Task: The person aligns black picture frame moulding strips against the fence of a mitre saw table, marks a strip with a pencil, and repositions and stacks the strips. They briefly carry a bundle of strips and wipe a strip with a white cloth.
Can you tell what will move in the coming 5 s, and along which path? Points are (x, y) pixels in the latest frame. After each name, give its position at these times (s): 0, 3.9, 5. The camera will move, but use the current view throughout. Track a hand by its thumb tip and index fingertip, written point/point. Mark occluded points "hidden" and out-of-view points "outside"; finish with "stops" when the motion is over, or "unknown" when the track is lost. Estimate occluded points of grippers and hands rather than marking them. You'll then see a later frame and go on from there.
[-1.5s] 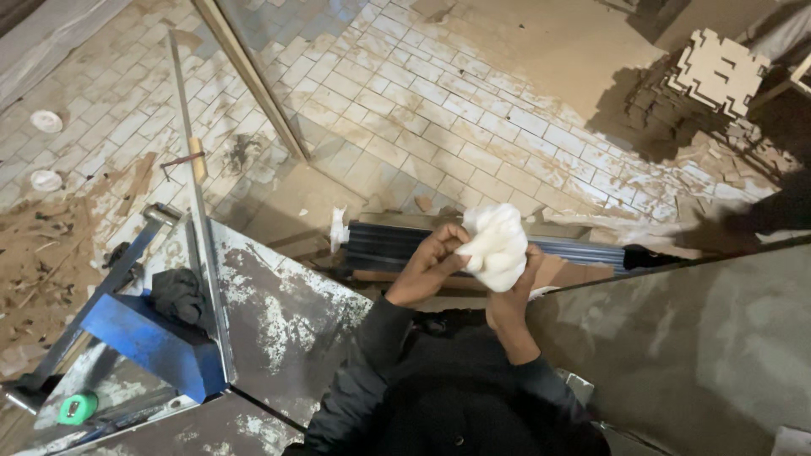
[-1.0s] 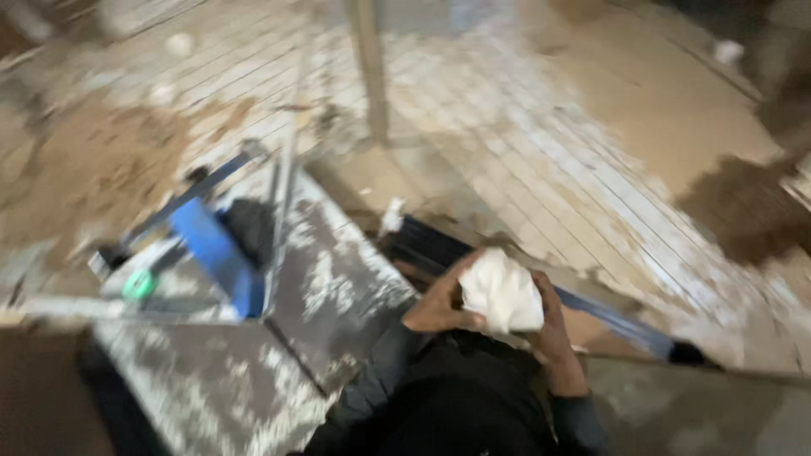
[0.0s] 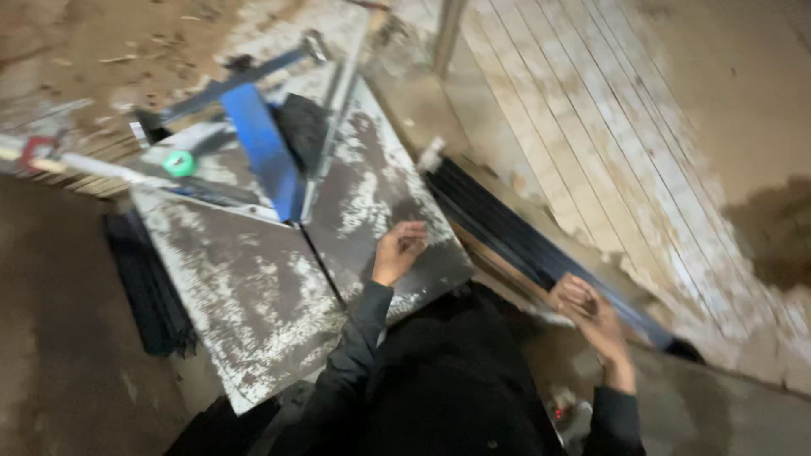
long black moulding strip: hidden (543, 258) (703, 278)
left hand: (420, 238)/(420, 225) (471, 259)/(459, 247) (499, 217)/(495, 202)
right hand: (564, 307)/(573, 281) (484, 245)/(484, 237) (600, 248)/(602, 239)

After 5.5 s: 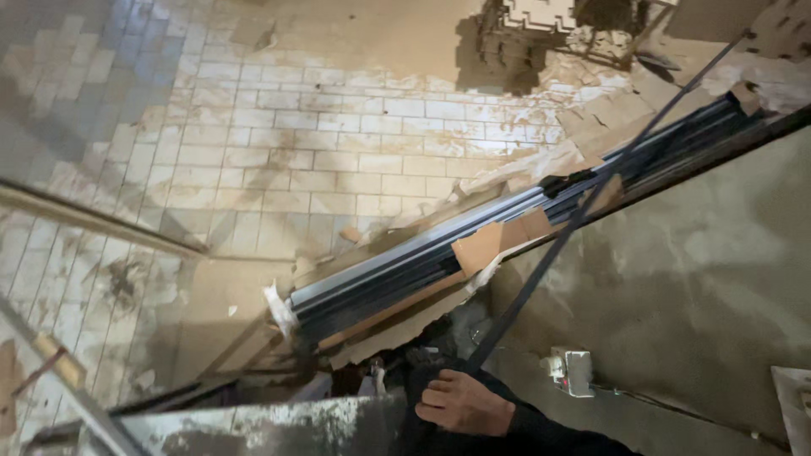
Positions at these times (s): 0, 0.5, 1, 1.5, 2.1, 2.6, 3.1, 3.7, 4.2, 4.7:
long black moulding strip: (558, 247) (468, 309) outside outside outside outside outside outside outside outside
right hand: (424, 415)/(418, 408) (433, 429)/(424, 409) (444, 398)/(423, 396) outside outside outside/(343, 455) (356, 452)/(343, 452) (341, 450)/(328, 444) (340, 452)/(326, 447) outside/(333, 454)

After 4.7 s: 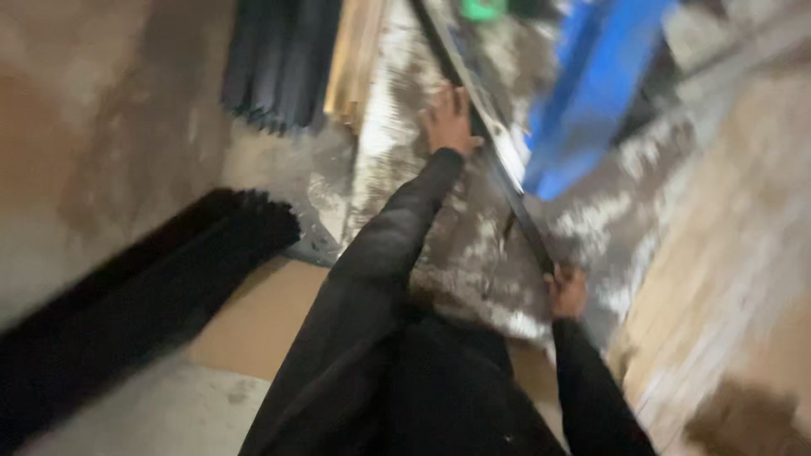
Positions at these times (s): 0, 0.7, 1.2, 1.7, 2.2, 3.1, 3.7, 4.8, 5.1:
long black moulding strip: (501, 177) (504, 217) (516, 223) (573, 431) outside (480, 277) (483, 275) (576, 411) (552, 441)
short black moulding piece: hidden hidden hidden (370, 113) (386, 241) (387, 250) stops
short black moulding piece: hidden hidden hidden hidden hidden hidden hidden (391, 151) (386, 260)
left hand: (484, 132)/(458, 70) (467, 145)/(441, 83) (469, 145)/(442, 83) (426, 227)/(432, 189) (441, 382)/(445, 348) (400, 134)/(383, 87) (423, 154)/(398, 103) (435, 233)/(420, 181) (421, 330)/(411, 289)
right hand: (542, 269)/(554, 258) (538, 291)/(549, 284) (544, 289)/(557, 284) (530, 383)/(544, 368) (495, 419)/(510, 404) (516, 348)/(525, 335) (511, 331)/(520, 319) (558, 363)/(574, 357) (534, 400)/(546, 391)

